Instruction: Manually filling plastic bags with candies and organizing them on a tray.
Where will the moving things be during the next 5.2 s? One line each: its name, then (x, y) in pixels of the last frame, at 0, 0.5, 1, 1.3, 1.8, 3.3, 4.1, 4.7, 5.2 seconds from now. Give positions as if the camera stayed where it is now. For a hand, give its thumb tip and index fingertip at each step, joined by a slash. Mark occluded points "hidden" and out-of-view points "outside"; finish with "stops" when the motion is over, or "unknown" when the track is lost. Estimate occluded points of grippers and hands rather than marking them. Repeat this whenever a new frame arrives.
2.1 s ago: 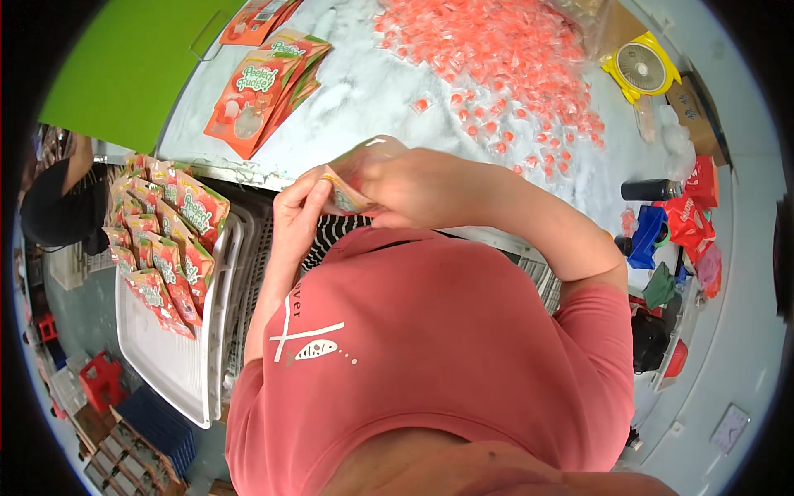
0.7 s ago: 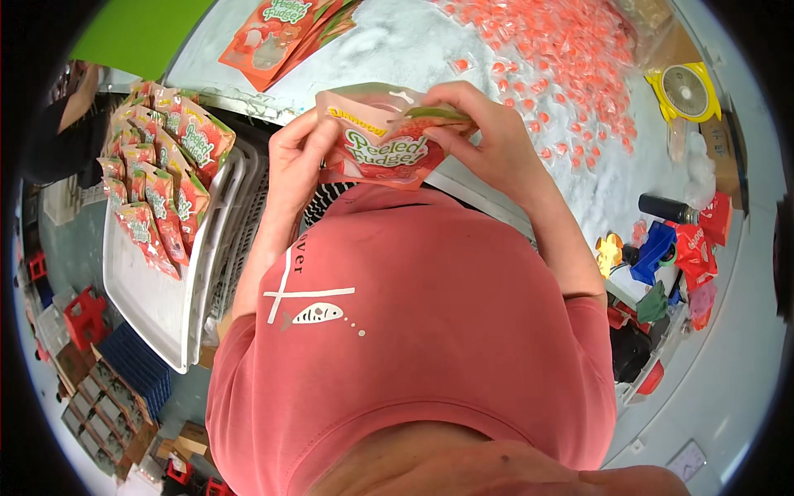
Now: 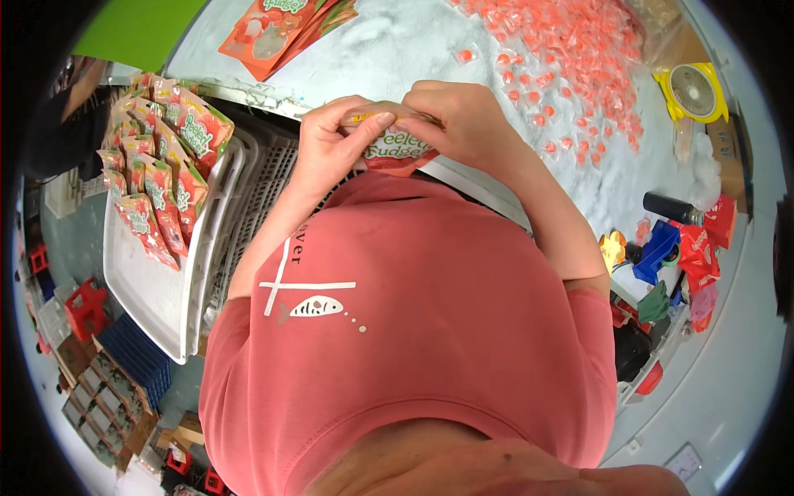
red Peeled Fudge pouch: (395, 140) (404, 132) (397, 107) (372, 106) (266, 153) (164, 234) stops
red Peeled Fudge pouch: (269, 27) (269, 27) (269, 27) (269, 27) (269, 27) (283, 18) (349, 48) (380, 104) (391, 95)
left hand: (386, 118)/(390, 116) (345, 100)/(357, 105) (350, 113)/(358, 104) (320, 111)/(329, 108) (201, 159)/(205, 152) (296, 44)/(291, 27) (326, 82)/(336, 59) (424, 124)/(403, 117) (414, 121)/(400, 129)
right hand: (401, 123)/(415, 117) (442, 115)/(439, 111) (459, 89)/(447, 82) (445, 83)/(434, 73) (411, 80)/(396, 73) (424, 118)/(409, 114) (436, 102)/(417, 100) (429, 130)/(426, 132) (436, 117)/(445, 114)

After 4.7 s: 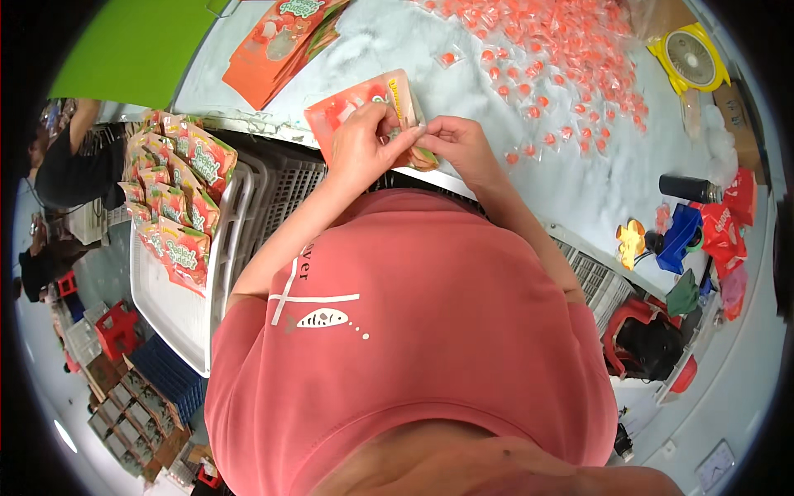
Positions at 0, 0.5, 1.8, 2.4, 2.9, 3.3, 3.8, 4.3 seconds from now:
red Peeled Fudge pouch: (366, 118) (377, 107) (405, 88) (431, 104) (425, 166) (414, 165) (367, 178) (370, 189)
wrapped red candy: (448, 58) (448, 58) (448, 58) (448, 58) (448, 58) (448, 58) (383, 86) (339, 108)
bunch of wrapped red candies: hidden hidden hidden hidden hidden (507, 74) (435, 71) (427, 84)
left hand: (413, 131)/(393, 128) (405, 129)/(392, 140) (424, 140)/(421, 140) (443, 172)/(444, 168) (429, 188)/(442, 139) (384, 162)/(390, 140) (329, 173)/(339, 165) (334, 179)/(339, 175)
right hand: (420, 137)/(418, 139) (426, 123)/(434, 118) (426, 127)/(418, 119) (421, 133)/(424, 107) (423, 174)/(412, 165) (460, 125)/(444, 125) (443, 75)/(440, 57) (472, 94)/(465, 82)

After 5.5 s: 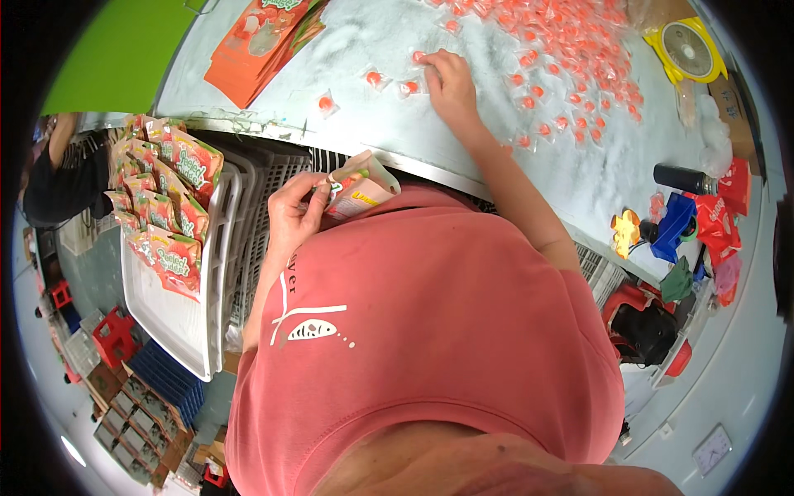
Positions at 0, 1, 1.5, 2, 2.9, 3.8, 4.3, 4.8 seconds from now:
bunch of wrapped red candies: (407, 74) (341, 83) (341, 83) (341, 83) (341, 83) (332, 88) stops
bunch of wrapped red candies: hidden (523, 52) (454, 87) (452, 89) (364, 80) (353, 78) stops
bunch of wrapped red candies: hidden hidden hidden (555, 133) (555, 133) (509, 138) (444, 117) (444, 117)
bunch of wrapped red candies: hidden hidden hidden hidden hidden hidden (559, 102) (536, 107)
right hand: (423, 73)/(418, 53) (501, 61)/(513, 43) (518, 65)/(513, 53) (479, 100)/(478, 86) (379, 98)/(364, 64) (519, 139)/(527, 121) (526, 109)/(534, 95) (547, 121)/(551, 105)

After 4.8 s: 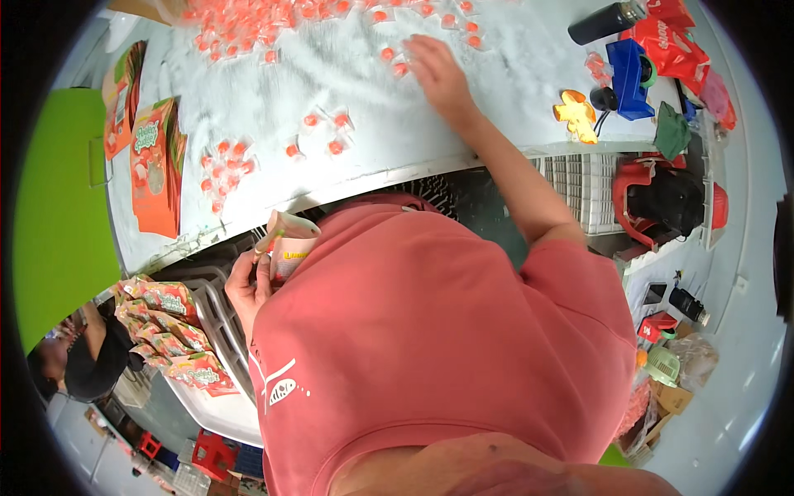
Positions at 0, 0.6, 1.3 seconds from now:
bunch of wrapped red candies: (397, 61) (381, 70) (336, 113)
right hand: (416, 66)/(411, 48) (382, 82)/(382, 54) (334, 133)/(319, 94)

